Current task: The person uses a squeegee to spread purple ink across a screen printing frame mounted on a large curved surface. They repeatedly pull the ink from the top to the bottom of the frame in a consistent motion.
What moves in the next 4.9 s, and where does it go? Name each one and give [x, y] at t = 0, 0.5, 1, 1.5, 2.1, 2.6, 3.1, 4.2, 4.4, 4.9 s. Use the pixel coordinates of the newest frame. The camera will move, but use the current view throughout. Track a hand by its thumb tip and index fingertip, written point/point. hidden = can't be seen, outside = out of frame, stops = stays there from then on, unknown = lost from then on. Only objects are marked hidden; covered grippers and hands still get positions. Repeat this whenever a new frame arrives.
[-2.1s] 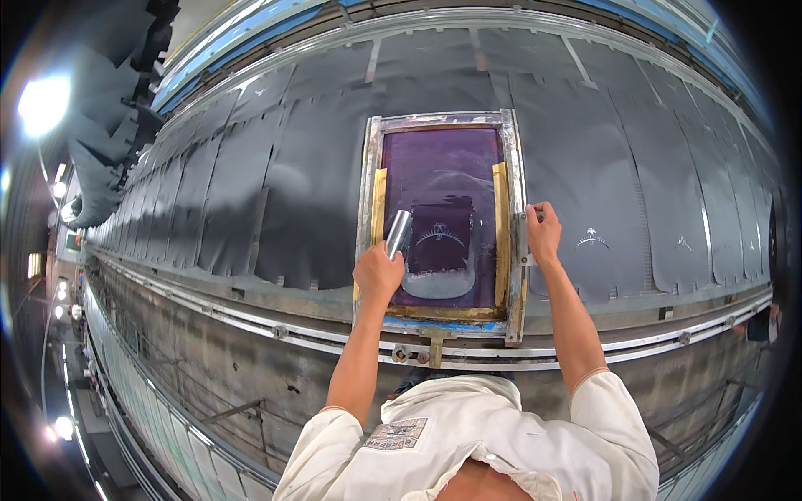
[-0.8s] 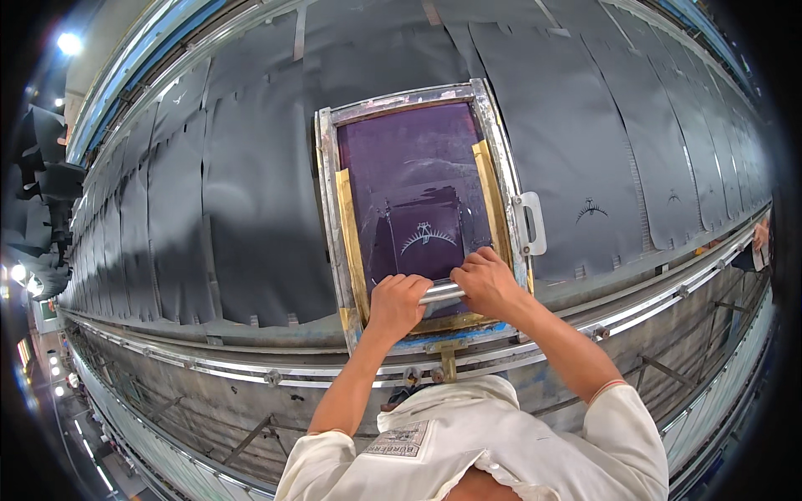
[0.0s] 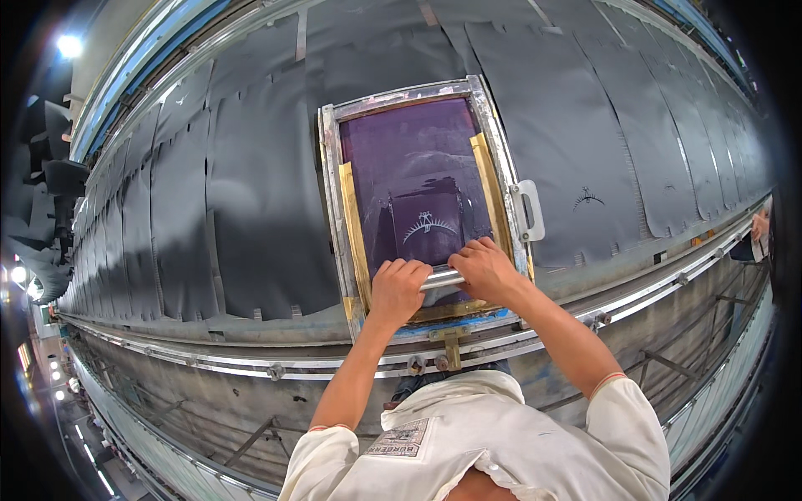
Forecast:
metal-handled squeegee: [439, 281] [414, 199] [439, 285] [407, 284] [402, 295] [329, 302] [376, 241] [416, 290] [408, 237] [418, 292]
metal printing frame with purple screen: [425, 207] [416, 212] [420, 201] [409, 197] [401, 204] [399, 196] stops
left hand: [425, 284]/[428, 271] [407, 212]/[408, 203] [416, 304]/[423, 282] [385, 291]/[402, 278] [391, 293]/[395, 289] [335, 311]/[330, 311] [384, 264]/[371, 259] [397, 283]/[404, 271] [393, 240]/[397, 230] [399, 288]/[406, 278]
right hand: [458, 279]/[454, 263] [514, 185]/[519, 185] [526, 169]/[526, 171] [518, 169]/[521, 171] [510, 166]/[513, 163] [504, 168]/[506, 164] [511, 162]/[511, 162] [440, 284]/[438, 274] [435, 236]/[434, 227] [437, 291]/[435, 268]

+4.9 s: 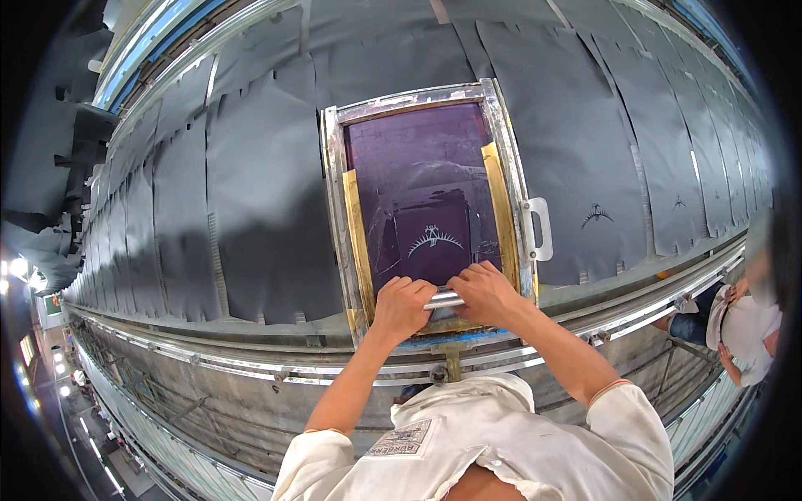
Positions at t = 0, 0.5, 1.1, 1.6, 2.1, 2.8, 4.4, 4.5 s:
metal-handled squeegee: [441, 299] [440, 245] [411, 324] [406, 328] [385, 220] [387, 213] [382, 372] [383, 373]
metal printing frame with purple screen: [427, 214] [430, 214] [391, 225] [397, 218] [387, 232] [387, 232] [358, 240] [358, 240]
left hand: [425, 295]/[431, 287] [420, 257]/[429, 245] [396, 335]/[401, 321] [395, 332]/[392, 323] [377, 232]/[370, 226] [379, 228]/[368, 225] [361, 381]/[367, 368] [363, 384]/[369, 371]
right hand: [457, 299]/[456, 279] [530, 190]/[536, 190] [519, 202]/[522, 198] [512, 197]/[515, 197] [410, 233]/[415, 217] [415, 222]/[415, 211] [486, 195]/[491, 200] [489, 195]/[494, 200]

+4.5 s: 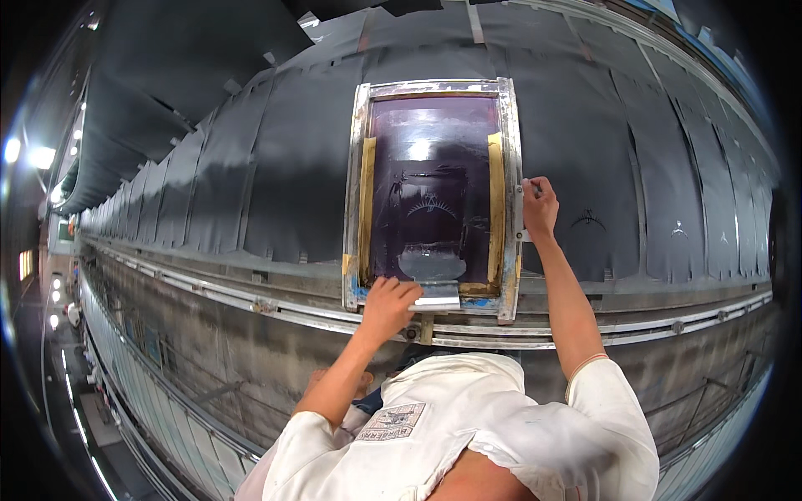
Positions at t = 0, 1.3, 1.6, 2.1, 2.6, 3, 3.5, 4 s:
metal-handled squeegee: [429, 297] [437, 218] [439, 175] [437, 241] [439, 240] [431, 265] [431, 258] [432, 179]
left hand: [408, 306]/[419, 290] [424, 221]/[426, 209] [430, 185]/[424, 175] [421, 242]/[424, 231] [418, 249]/[430, 233] [413, 272]/[423, 252] [419, 257]/[421, 247] [425, 189]/[420, 181]
right hand: [525, 181]/[528, 187] [459, 225]/[461, 216] [457, 188]/[460, 181] [480, 206]/[493, 189] [532, 179]/[538, 186] [524, 188]/[528, 192] [529, 182]/[534, 185] [448, 190]/[453, 180]

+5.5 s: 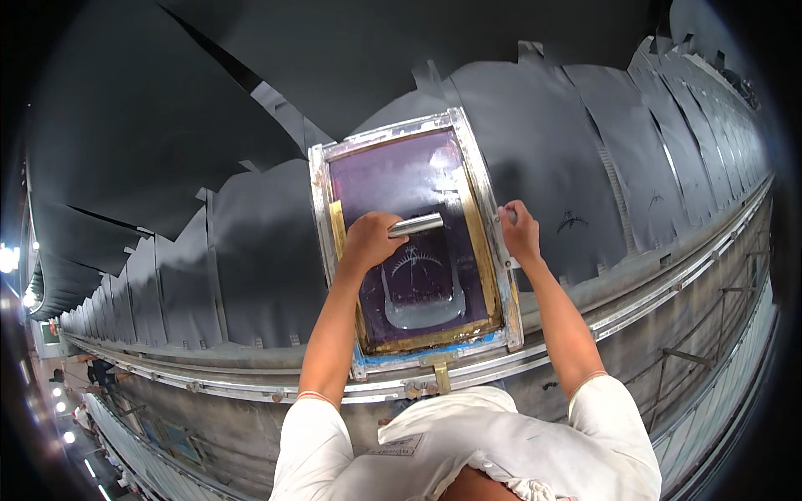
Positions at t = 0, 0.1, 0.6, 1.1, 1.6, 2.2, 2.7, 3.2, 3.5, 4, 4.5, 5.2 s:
metal-handled squeegee: [411, 227] [418, 245] [402, 316] [340, 323] [323, 245] [328, 250] [340, 321] [324, 245] [333, 335] [236, 337] [222, 300] [232, 335]
metal printing frame with purple screen: [411, 240] [412, 238] [382, 251] [329, 254] [322, 260] [322, 260] [322, 260] [332, 259] [327, 265] [225, 283] [221, 283] [202, 287]
left hand: [404, 239]/[400, 231] [407, 260]/[408, 246] [387, 329]/[390, 311] [331, 330]/[329, 318] [316, 257]/[313, 249] [320, 262]/[314, 254] [332, 320]/[327, 310] [320, 261]/[319, 248] [322, 349]/[325, 329] [231, 342]/[229, 332] [219, 308]/[215, 301] [225, 334]/[222, 328]
right hand: [500, 207]/[506, 205] [503, 208]/[509, 208] [476, 208]/[481, 208] [416, 219]/[423, 219] [337, 253]/[343, 242] [346, 258]/[348, 250] [352, 320]/[356, 305] [419, 221]/[427, 224] [411, 211]/[422, 214] [276, 249]/[286, 250] [271, 257]/[280, 257] [243, 333]/[242, 326]

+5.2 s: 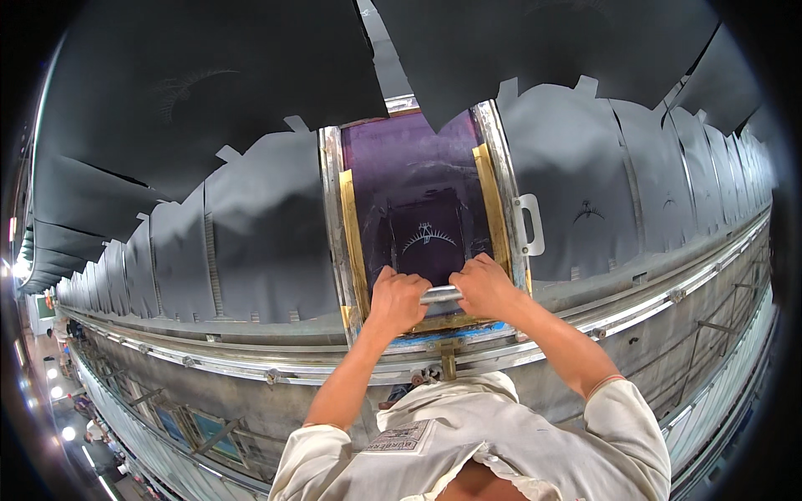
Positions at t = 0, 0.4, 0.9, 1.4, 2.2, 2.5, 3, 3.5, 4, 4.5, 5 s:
metal-handled squeegee: [440, 296] [423, 202] [439, 283] [435, 265] [431, 292] [424, 257] [416, 249] [413, 200] [427, 292] [421, 229] [332, 308]
metal printing frame with purple screen: [424, 222] [424, 222] [424, 222] [428, 225] [415, 225] [415, 223] [411, 225] [411, 225] [411, 225] [413, 231] [332, 235]
left hand: [424, 295]/[422, 287] [416, 212]/[409, 204] [424, 288]/[421, 277] [415, 284]/[426, 261] [415, 301]/[418, 289] [414, 268]/[410, 258] [410, 258]/[407, 245] [407, 212]/[400, 203] [409, 297]/[413, 287] [404, 242]/[410, 224] [316, 322]/[321, 305]
right hand: [460, 290]/[459, 280] [441, 210]/[445, 202] [470, 255]/[476, 236] [528, 190]/[533, 195] [518, 189]/[520, 194] [510, 194]/[518, 194] [437, 252]/[440, 243] [429, 210]/[435, 201] [440, 290]/[444, 266] [515, 197]/[520, 202] [427, 194]/[435, 195]

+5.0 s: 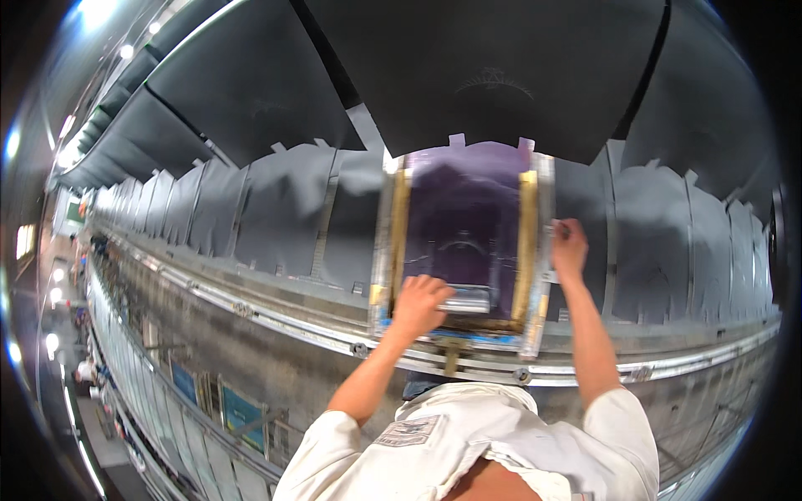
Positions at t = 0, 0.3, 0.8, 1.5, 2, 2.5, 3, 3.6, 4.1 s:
metal-handled squeegee: [459, 299] [380, 290] [409, 293] [329, 282] [384, 259] [388, 251] [387, 280] [399, 213] [391, 280]
metal printing frame with purple screen: [464, 239] [398, 230] [397, 236] [397, 235] [393, 233] stops
left hand: [437, 310]/[450, 294] [362, 294]/[375, 283] [398, 287]/[415, 290] [330, 288]/[326, 286] [376, 269]/[375, 259] [378, 254]/[380, 246] [374, 273]/[381, 265] [390, 222]/[390, 212] [376, 281]/[380, 271]
right hand: [556, 222]/[559, 225] [479, 218]/[483, 221] [476, 221]/[480, 224] [479, 221]/[484, 224] [481, 219]/[485, 221] [441, 215]/[452, 209] [408, 276]/[406, 270] [411, 221]/[415, 217] [426, 249]/[443, 239]

